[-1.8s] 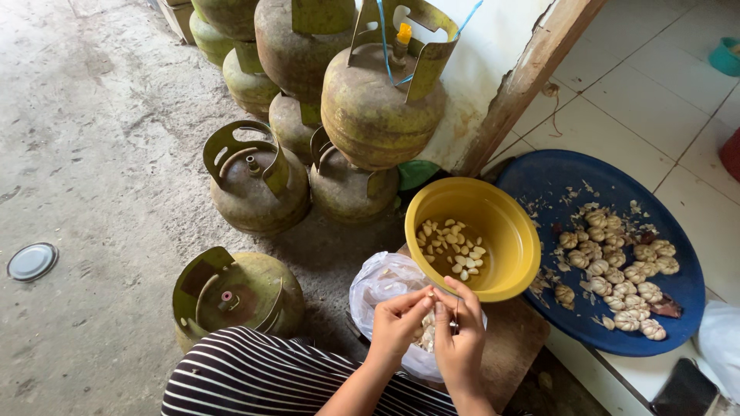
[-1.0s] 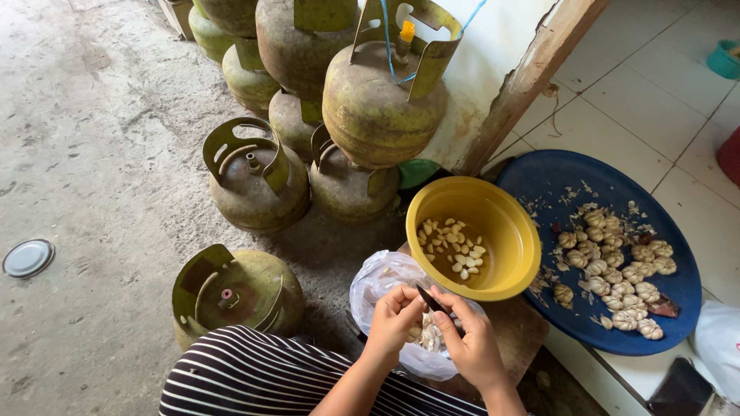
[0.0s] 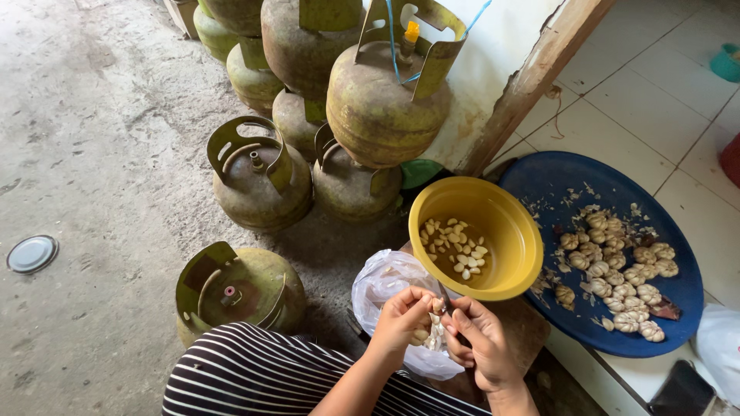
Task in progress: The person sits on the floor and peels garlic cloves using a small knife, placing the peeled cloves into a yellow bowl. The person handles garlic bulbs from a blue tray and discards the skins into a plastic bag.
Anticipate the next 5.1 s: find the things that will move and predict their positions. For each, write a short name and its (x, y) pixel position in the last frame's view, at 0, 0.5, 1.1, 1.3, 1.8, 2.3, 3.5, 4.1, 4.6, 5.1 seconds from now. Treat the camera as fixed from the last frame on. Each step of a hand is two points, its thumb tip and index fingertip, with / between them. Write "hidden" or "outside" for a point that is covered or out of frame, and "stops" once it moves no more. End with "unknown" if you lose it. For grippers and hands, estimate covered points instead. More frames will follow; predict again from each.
small knife: (447, 305) (486, 308) (442, 307) (438, 303) (437, 304) (445, 306) (442, 312) (448, 302) (447, 307) (460, 309)
garlic clove: (437, 304) (437, 301) (432, 301) (431, 300) (429, 297) (430, 295) (432, 299) (429, 295) (402, 281) (410, 285)
handful of garlic cloves: (419, 335) (413, 313) (410, 311) (408, 311) (406, 311) (405, 310) (408, 313) stops
left hand: (427, 296)/(433, 300) (436, 309)/(437, 293) (436, 305)/(438, 291) (434, 305)/(435, 292) (431, 303)/(431, 294) (428, 299)/(432, 291) (429, 299)/(430, 296) (425, 297)/(429, 285) (401, 283)/(404, 280) (405, 286)/(408, 284)
right hand: (458, 313)/(447, 308) (488, 300)/(476, 290) (450, 318)/(441, 297) (445, 318)/(437, 293) (441, 317)/(434, 295) (456, 315)/(441, 296) (445, 314)/(436, 296) (455, 308)/(442, 291) (442, 313)/(440, 303) (435, 320)/(444, 305)

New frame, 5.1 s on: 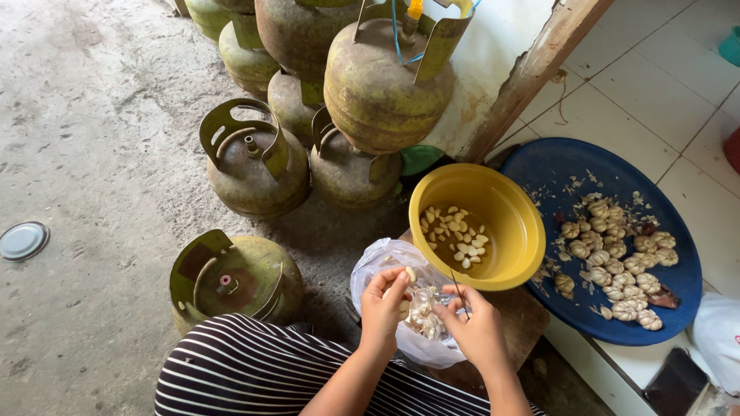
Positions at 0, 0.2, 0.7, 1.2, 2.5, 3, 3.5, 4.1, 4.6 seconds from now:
small knife: (461, 298) (457, 301) (492, 285) (443, 313) (459, 290) (432, 294) (428, 293) (438, 299) (446, 288)
garlic clove: (410, 274) (431, 294) hidden hidden hidden hidden hidden hidden hidden
garlic clove: hidden hidden hidden (412, 298) (440, 293) (422, 286) (420, 286) (426, 283) (433, 287)
left hand: (406, 276)/(408, 274) (426, 292)/(426, 294) (395, 272)/(422, 279) (388, 277)/(417, 275) (437, 298)/(440, 288) (423, 284)/(425, 284) (420, 283)/(424, 290) (417, 278)/(429, 280) (424, 282)/(423, 284)
right hand: (435, 310)/(444, 294) (432, 305)/(434, 286) (463, 286)/(473, 267) (412, 311)/(418, 308) (449, 295)/(445, 290) (436, 307)/(434, 280) (431, 304)/(429, 286) (442, 291)/(434, 280) (456, 290)/(445, 280)

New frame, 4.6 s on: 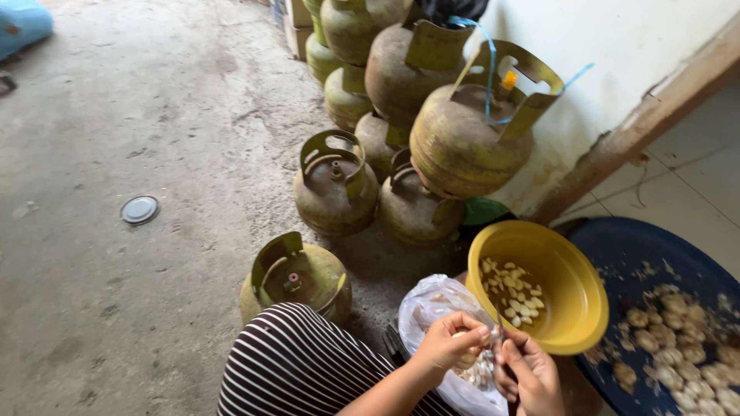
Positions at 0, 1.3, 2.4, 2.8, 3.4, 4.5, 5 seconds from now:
small knife: (501, 341) (483, 337) (492, 339) (484, 335) (490, 336) (490, 337) (494, 344)
garlic clove: (489, 335) (477, 325) (477, 321) (478, 325) (477, 323) (478, 324) (479, 331)
handful of garlic cloves: (465, 356) (452, 336) stops
left hand: (482, 328)/(479, 331) (477, 330)/(481, 316) (473, 326)/(476, 312) (477, 329)/(477, 322) (474, 326)/(477, 319) (473, 327)/(476, 318) (482, 334)/(479, 329)
right hand: (511, 345)/(501, 333) (488, 353)/(482, 332) (498, 348)/(486, 324) (486, 352)/(482, 327) (494, 348)/(485, 326) (493, 350)/(485, 326) (503, 354)/(488, 331)

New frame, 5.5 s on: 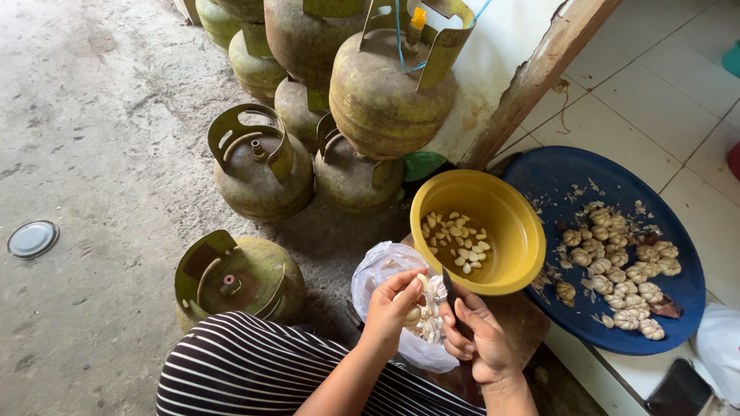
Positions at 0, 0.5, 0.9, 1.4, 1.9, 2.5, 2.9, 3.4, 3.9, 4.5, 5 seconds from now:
small knife: (451, 295) (465, 304) (467, 308) (490, 299) (484, 307) (463, 306) (504, 293) (447, 316) (434, 306) (465, 284) (442, 283)
garlic clove: (422, 281) (418, 283) (424, 288) (432, 297) (431, 296) (438, 302) (470, 268) hidden hidden hidden hidden
handful of garlic cloves: (412, 312) (411, 315) (413, 318) (417, 324) (417, 323) (418, 327) (418, 310) (419, 304) (415, 306) (410, 309) (405, 305)
left hand: (418, 282)/(427, 273) (415, 281)/(421, 277) (421, 288)/(425, 283) (428, 294)/(435, 291) (425, 289)/(433, 292) (430, 295)/(435, 302) (401, 278)/(428, 283) (398, 286)/(417, 271) (414, 284)/(424, 280) (436, 298)/(443, 283) (423, 281)/(422, 276)
right hand: (461, 302)/(444, 280) (453, 301)/(443, 292) (438, 311)/(442, 305) (463, 295)/(460, 293) (457, 300)/(456, 295) (435, 307)/(438, 299) (476, 286)/(484, 273) (417, 314)/(419, 303) (420, 310)/(419, 315) (452, 287)/(448, 283) (451, 292)/(443, 278)

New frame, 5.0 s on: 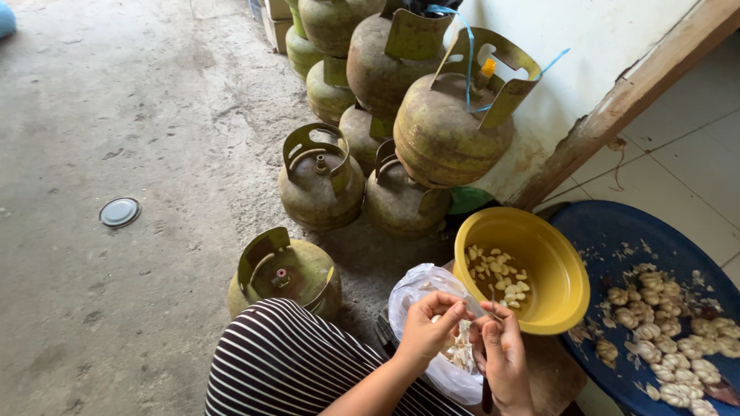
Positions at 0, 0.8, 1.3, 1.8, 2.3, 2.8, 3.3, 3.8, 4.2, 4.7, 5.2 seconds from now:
small knife: (481, 312) (469, 321) (466, 311) (483, 315) (493, 319) (495, 322) (494, 329) (466, 321) (462, 315) (463, 315) (471, 319)
handful of garlic cloves: (442, 327) (450, 343) (448, 339) (454, 342) (453, 345) (450, 340) (440, 329) (438, 327) (435, 324) (437, 324) (443, 338)
left hand: (462, 306)/(461, 302) (459, 308)/(460, 313) (462, 310)/(462, 316) (461, 305)/(469, 306) (469, 314)/(469, 316) (459, 308)/(465, 304) (463, 313)/(468, 308) (459, 314)/(460, 308) stops
right hand: (489, 322)/(481, 307) (470, 333)/(472, 307) (470, 326)/(468, 314) (492, 330)/(479, 316) (499, 330)/(489, 318) (495, 328)/(485, 313) (479, 329)/(483, 306) (471, 335)/(466, 307) (466, 332)/(459, 311) (470, 333)/(463, 309) (477, 331)/(468, 305)

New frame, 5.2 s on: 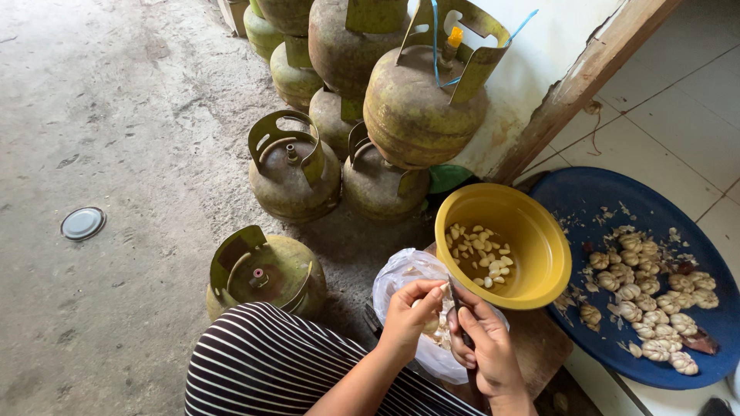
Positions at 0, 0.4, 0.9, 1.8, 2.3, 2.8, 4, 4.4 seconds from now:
small knife: (456, 300) (461, 303) (456, 303) (482, 303) (467, 303) (474, 303) (499, 315) (474, 324)
left hand: (438, 291)/(444, 288) (437, 286)/(448, 286) (436, 287)/(443, 293) (435, 285)/(447, 284) (436, 287)/(440, 291) (435, 287)/(441, 292) (412, 281)/(439, 289) (417, 285)/(430, 280)
right hand: (463, 313)/(452, 287) (467, 313)/(454, 291) (467, 314)/(451, 295) (486, 308)/(473, 285) (473, 314)/(461, 290) (477, 312)/(465, 293) (471, 307)/(473, 291) (442, 321)/(447, 315)

